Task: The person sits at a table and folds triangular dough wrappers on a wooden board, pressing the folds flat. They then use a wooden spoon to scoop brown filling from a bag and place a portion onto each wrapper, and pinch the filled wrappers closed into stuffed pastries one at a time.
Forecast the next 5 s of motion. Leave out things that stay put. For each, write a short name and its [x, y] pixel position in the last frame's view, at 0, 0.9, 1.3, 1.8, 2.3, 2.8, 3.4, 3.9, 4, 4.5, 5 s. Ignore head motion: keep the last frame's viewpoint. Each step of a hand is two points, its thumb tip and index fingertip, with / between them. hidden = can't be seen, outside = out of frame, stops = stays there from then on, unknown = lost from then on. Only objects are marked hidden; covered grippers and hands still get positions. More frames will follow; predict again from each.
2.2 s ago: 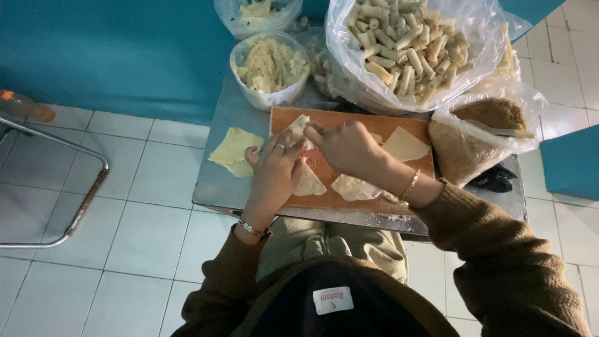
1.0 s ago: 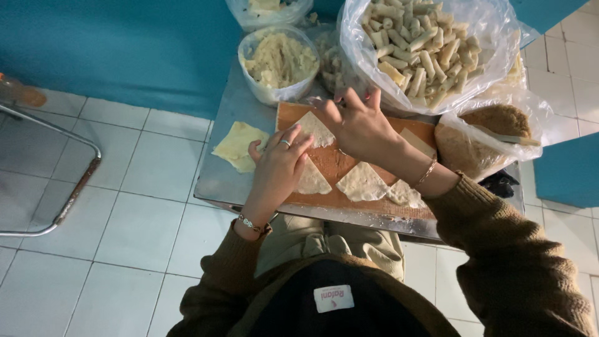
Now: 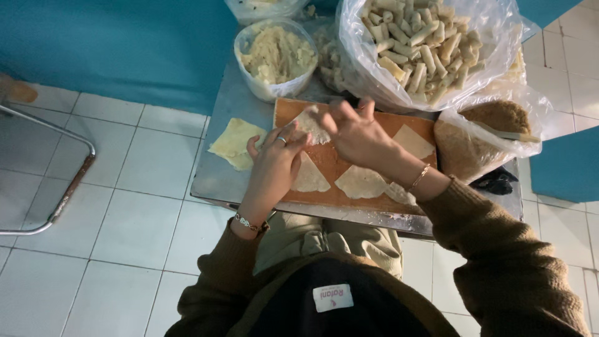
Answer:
left hand: [299, 156]/[309, 139] [284, 189]/[290, 178] [295, 200]/[301, 186] [296, 201]/[306, 181] [295, 201]/[303, 183] [349, 213]/[354, 190] [352, 211]/[359, 186] [351, 212]/[358, 193] [350, 212]/[357, 194] [351, 209]/[360, 189] [374, 222]/[381, 199]
right hand: [335, 140]/[314, 108] [330, 184]/[321, 161] [315, 203]/[309, 168] [320, 197]/[305, 172] [339, 180]/[327, 161] [388, 178]/[392, 158] [383, 197]/[369, 175] [365, 203]/[360, 191] [364, 201]/[359, 188] [406, 179]/[394, 159] [417, 211]/[420, 184]

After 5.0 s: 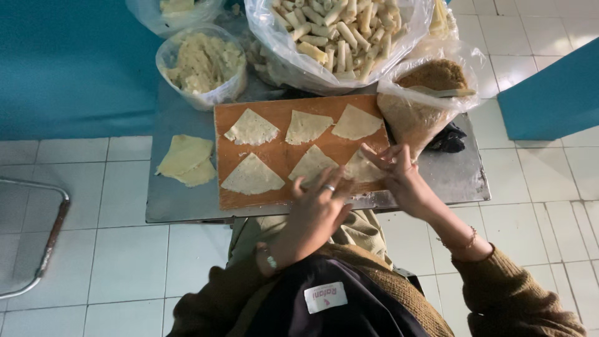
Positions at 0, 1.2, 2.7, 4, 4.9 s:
left hand: [350, 203]/[351, 178] [356, 201]/[365, 178] [320, 163]/[318, 145] [316, 154]/[315, 137] [354, 193]/[359, 181]
right hand: [390, 182]/[387, 156] [379, 181]/[374, 167] [337, 123]/[329, 98] [329, 135]/[319, 122] [414, 187]/[370, 170]

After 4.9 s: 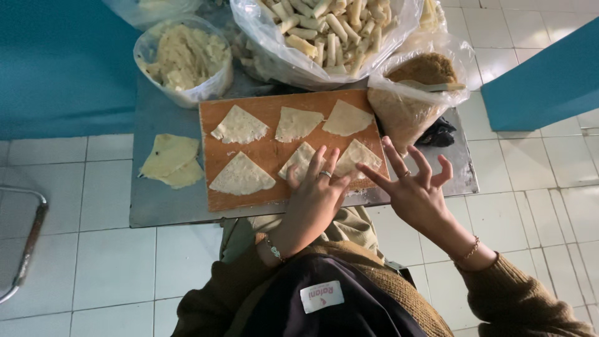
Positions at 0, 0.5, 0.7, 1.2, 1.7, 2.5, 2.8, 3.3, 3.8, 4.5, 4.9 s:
left hand: [346, 189]/[350, 176] [351, 186]/[354, 168] [343, 167]/[342, 143] [340, 149]/[339, 123] [337, 146]/[337, 125] [339, 146]/[336, 136] [340, 145]/[339, 125] [336, 144]/[337, 133] [340, 144]/[337, 127] [325, 195]/[318, 193] [324, 195]/[319, 190]
right hand: [404, 181]/[361, 165] [391, 140]/[369, 131] [365, 129]/[342, 108] [367, 132]/[355, 118] [359, 130]/[350, 100] [360, 129]/[346, 97] [364, 124]/[370, 107] [358, 135]/[343, 104] [363, 118]/[356, 98] [236, 99]/[208, 86] [240, 93]/[225, 71]

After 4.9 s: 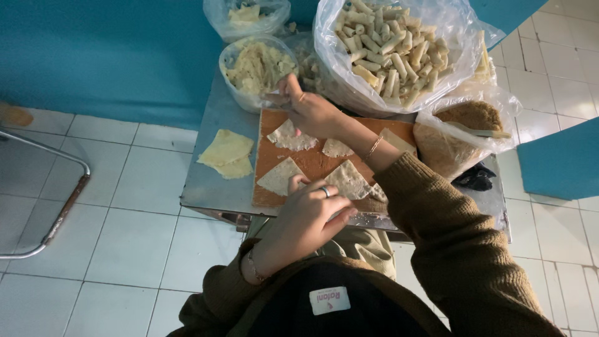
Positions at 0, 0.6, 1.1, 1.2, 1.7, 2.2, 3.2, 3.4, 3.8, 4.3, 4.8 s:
left hand: [352, 215]/[348, 210] [354, 214]/[346, 210] [357, 216]/[350, 208] [357, 216]/[350, 208] [358, 216]/[352, 205] [355, 214]/[348, 201] [358, 219]/[350, 207] [358, 220]/[347, 208] [355, 218]/[348, 203] [299, 182]/[295, 174] [288, 176]/[285, 172]
right hand: [289, 109]/[281, 88] [294, 106]/[291, 83] [309, 114]/[293, 87] [311, 116]/[298, 90] [315, 123]/[309, 104] [312, 100]/[314, 74] [294, 113]/[278, 88] [288, 112]/[276, 89] [282, 141]/[266, 124] [478, 159]/[483, 160] [476, 138]/[482, 143]

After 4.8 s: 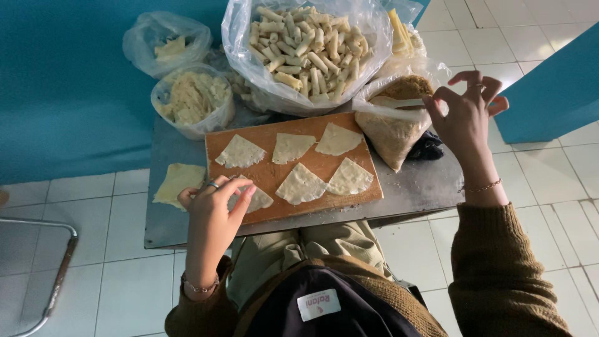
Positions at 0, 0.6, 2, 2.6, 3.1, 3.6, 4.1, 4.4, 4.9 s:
small pale spoon: [406, 102] [404, 102] [396, 97] [397, 91] [391, 85] [395, 95] [403, 91] [421, 88] [335, 161]
left hand: [252, 190]/[250, 187] [248, 189]/[245, 183] [244, 190]/[241, 183] [243, 189]/[240, 183] [241, 188]/[236, 182] [243, 189]/[241, 183] [243, 189]/[240, 183] [249, 190]/[245, 184] [284, 198]/[288, 181]
right hand: [429, 106]/[437, 108] [427, 107]/[436, 99] [414, 96]/[425, 87] [425, 85]/[436, 85] [411, 75]/[423, 74] [417, 82]/[421, 80] [432, 76]/[436, 80] [462, 72]/[462, 86] [372, 141]/[377, 147]

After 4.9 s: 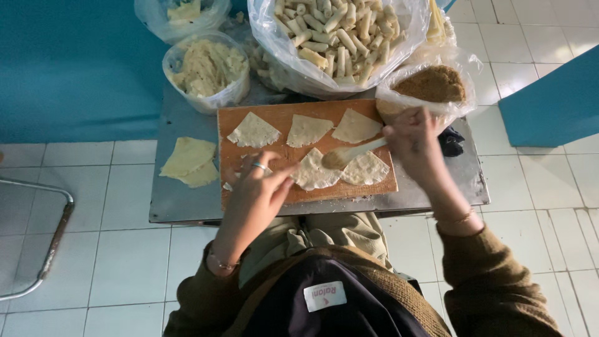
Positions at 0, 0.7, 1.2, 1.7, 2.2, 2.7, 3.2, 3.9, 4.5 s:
small pale spoon: [359, 150] [344, 159] [344, 162] [347, 163] [388, 159] [391, 167] [391, 164] [384, 128] [379, 122]
left hand: [292, 182]/[298, 165] [298, 188]/[312, 168] [299, 188]/[311, 175] [304, 188]/[312, 177] [335, 190]/[338, 177] [354, 187]/[363, 171] [345, 187]/[347, 172] [346, 188]/[351, 170] [342, 190]/[345, 175]
right hand: [387, 132]/[390, 139] [365, 150]/[368, 147] [367, 155]/[371, 152] [370, 154]/[374, 159] [415, 154]/[416, 161] [416, 162]/[418, 167] [418, 159]/[418, 167] [412, 128]/[416, 132] [399, 123]/[408, 121]

